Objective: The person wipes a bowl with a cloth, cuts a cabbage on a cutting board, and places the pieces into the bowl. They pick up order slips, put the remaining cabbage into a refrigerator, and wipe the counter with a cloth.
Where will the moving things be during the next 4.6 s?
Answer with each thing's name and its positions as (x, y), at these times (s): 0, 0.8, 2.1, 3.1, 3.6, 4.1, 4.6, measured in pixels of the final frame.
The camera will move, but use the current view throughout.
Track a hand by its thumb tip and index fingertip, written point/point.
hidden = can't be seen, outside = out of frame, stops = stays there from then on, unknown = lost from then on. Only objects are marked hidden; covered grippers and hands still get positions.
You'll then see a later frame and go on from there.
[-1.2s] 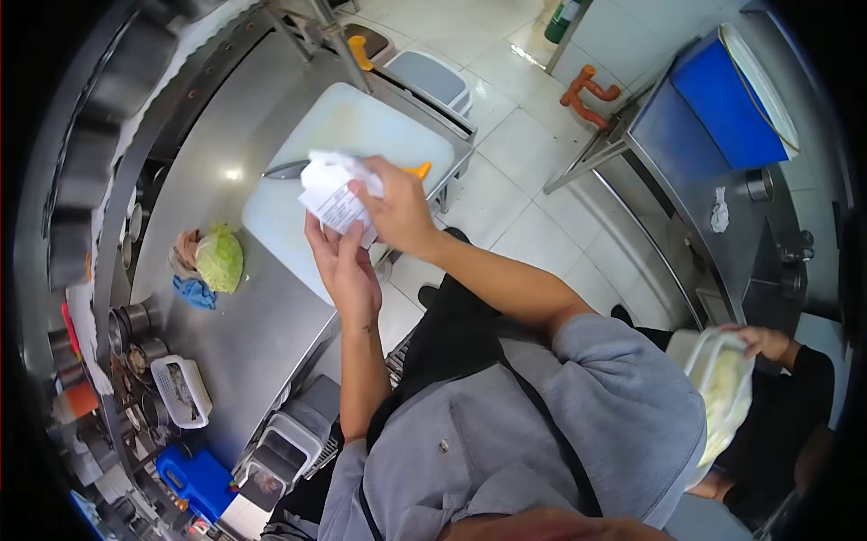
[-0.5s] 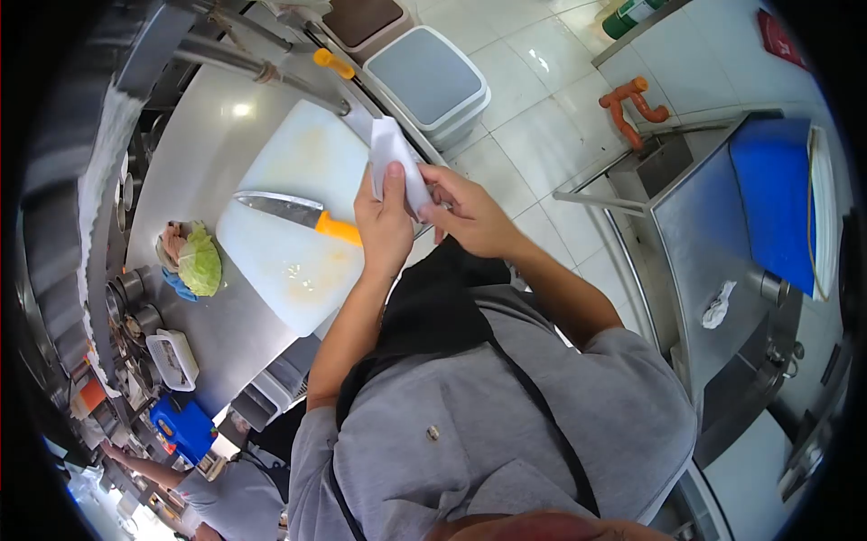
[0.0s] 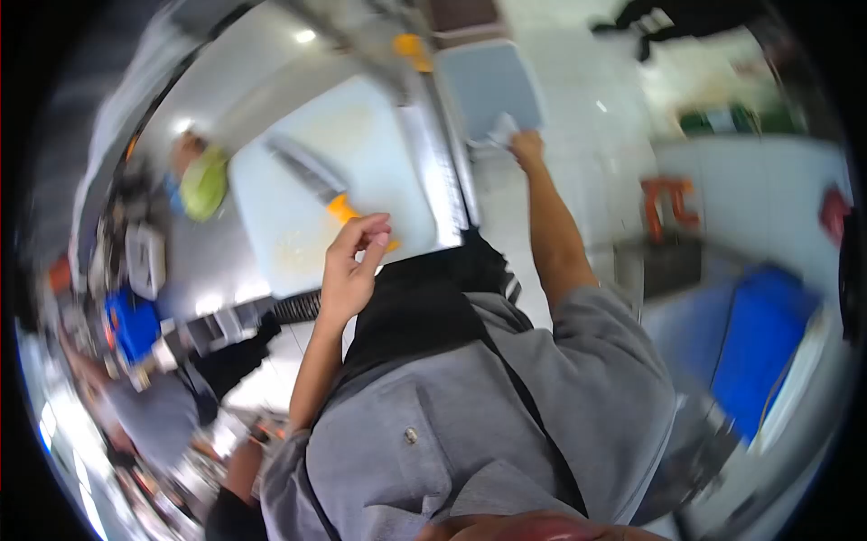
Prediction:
cut green cabbage: (203, 184) (200, 182) (196, 290) (206, 292) (234, 339) (328, 378) (477, 453)
left hand: (384, 233)/(383, 212) (213, 195)/(183, 193) (171, 328)/(172, 295) (180, 325)/(186, 296) (214, 372)/(216, 344) (323, 423)/(311, 398) (493, 483)/(468, 472)
right hand: (511, 132)/(510, 134) (523, 172)/(521, 164) (228, 190)/(223, 186) (253, 215)/(248, 210) (255, 195)/(252, 191) (265, 322)/(265, 320) (320, 377)/(302, 386)

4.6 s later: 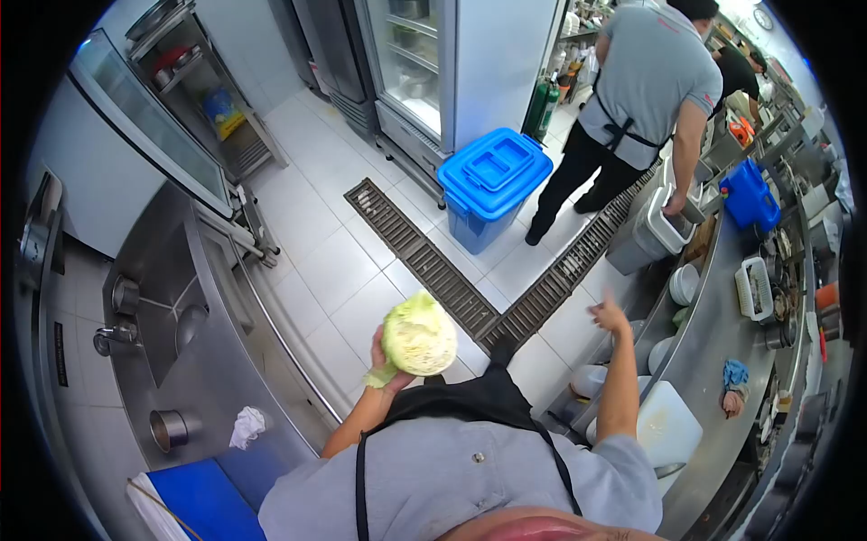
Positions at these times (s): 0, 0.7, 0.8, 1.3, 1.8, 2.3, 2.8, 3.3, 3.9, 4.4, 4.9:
cut green cabbage: (419, 337) (309, 191) (300, 178) (269, 130) (278, 81) (264, 83) (250, 87) (211, 119) (193, 139) (164, 161) hidden
fogged glass refrigerator door: (156, 124) (156, 124) (156, 124) (156, 124) (156, 124) (113, 142) (162, 107) (189, 79) (184, 90) (190, 89) (160, 160)
right hand: (598, 299)/(611, 277) (450, 238)/(453, 235) (424, 187)/(427, 183) (274, 120)/(275, 126) (283, 71)/(273, 79) (266, 74)/(259, 84) (246, 81)/(245, 93) (208, 114)/(207, 124) (187, 134)/(184, 146) (174, 161)/(163, 166) (234, 144)/(234, 152)

